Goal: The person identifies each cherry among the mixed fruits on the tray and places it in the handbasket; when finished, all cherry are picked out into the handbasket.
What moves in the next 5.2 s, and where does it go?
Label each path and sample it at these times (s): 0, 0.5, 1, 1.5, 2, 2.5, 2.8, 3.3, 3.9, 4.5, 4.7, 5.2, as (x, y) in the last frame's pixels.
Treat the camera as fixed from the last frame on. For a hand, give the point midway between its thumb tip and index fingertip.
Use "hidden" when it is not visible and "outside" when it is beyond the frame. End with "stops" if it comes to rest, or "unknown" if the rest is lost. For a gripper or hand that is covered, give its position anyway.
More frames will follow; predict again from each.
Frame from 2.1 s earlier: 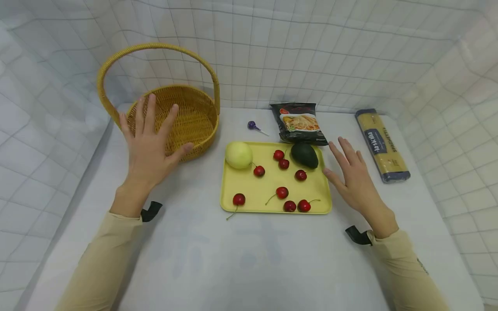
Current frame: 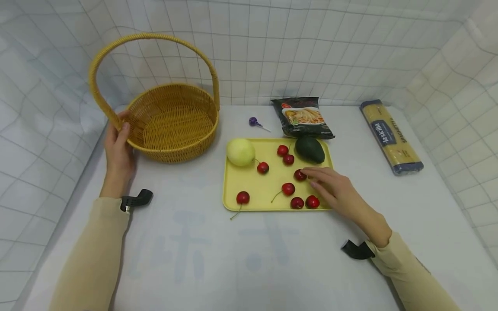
dark red cherry: (300, 175) (300, 175) (301, 177) (296, 167) (243, 139) (206, 128) (160, 121) stops
right hand: (298, 179) (293, 180) (289, 180) (285, 170) (231, 143) (193, 130) (199, 127) (233, 137) (252, 155) (254, 167) stops

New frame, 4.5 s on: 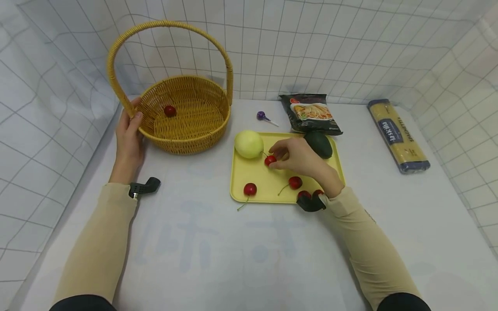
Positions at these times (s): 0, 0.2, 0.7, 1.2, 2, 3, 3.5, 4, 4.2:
red cherry: (270, 161) (270, 161) (269, 160) (273, 156) (275, 142) (214, 121) (187, 116) stops
right hand: (262, 160) (261, 162) (259, 161) (263, 159) (264, 144) (205, 121) (225, 125) (238, 143) (242, 154)

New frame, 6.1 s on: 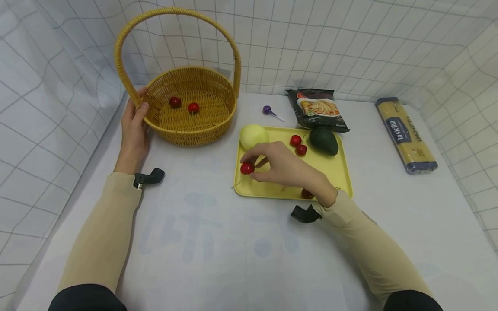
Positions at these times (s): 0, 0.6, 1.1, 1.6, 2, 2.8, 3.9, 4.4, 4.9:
red cherry: (247, 168) (229, 127) (216, 114) (196, 93) stops
red cherry: (296, 141) (296, 141) (296, 141) (296, 141) (296, 141) (296, 141) (280, 146) (280, 141) (271, 120)
right hand: (238, 169) (221, 128) (208, 114) (232, 121) (259, 125) (275, 129) (271, 147) (268, 142) (260, 122)

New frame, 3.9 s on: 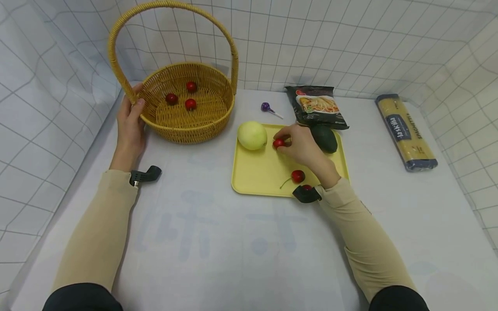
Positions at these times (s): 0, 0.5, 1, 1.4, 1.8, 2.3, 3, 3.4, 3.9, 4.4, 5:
red cherry: (279, 143) (278, 138) (269, 117) (239, 115) (218, 113) (210, 94) stops
dark red cherry: (300, 147) (300, 147) (300, 147) (300, 147) (300, 147) (300, 147) (300, 147) (300, 147) (300, 147) (292, 151) (284, 155)
right hand: (269, 144) (267, 139) (257, 118) (227, 115) (207, 113) (217, 110) (256, 122) (272, 131) (284, 144) (282, 151) (274, 158)

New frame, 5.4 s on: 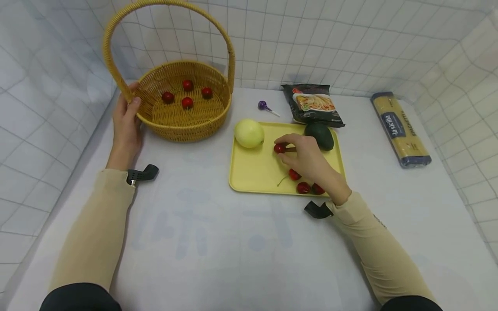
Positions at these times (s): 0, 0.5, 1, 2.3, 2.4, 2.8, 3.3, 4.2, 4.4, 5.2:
dark red cherry: (279, 149) (267, 123) (227, 110) (198, 120) stops
red cherry: (294, 175) (294, 175) (294, 175) (294, 175) (294, 175) (294, 175) (294, 175) (293, 168) (294, 162) (255, 128)
right hand: (269, 150) (256, 124) (217, 112) (251, 129) (255, 132) (270, 145) (283, 162) (284, 169) (285, 164) (245, 129)

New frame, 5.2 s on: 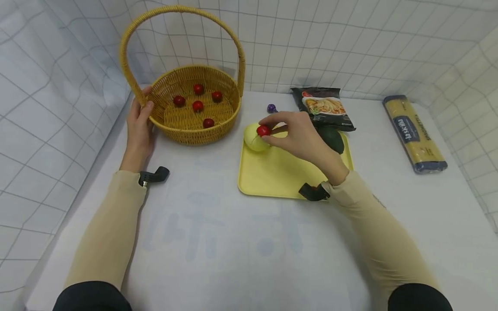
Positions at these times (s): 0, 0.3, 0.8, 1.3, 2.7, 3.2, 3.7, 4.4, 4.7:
red cherry: (264, 131) (245, 117) (224, 112) (229, 111) stops
right hand: (254, 132) (235, 119) (217, 112) (245, 122) (298, 177) (302, 190) (302, 191) (301, 188) (300, 186)

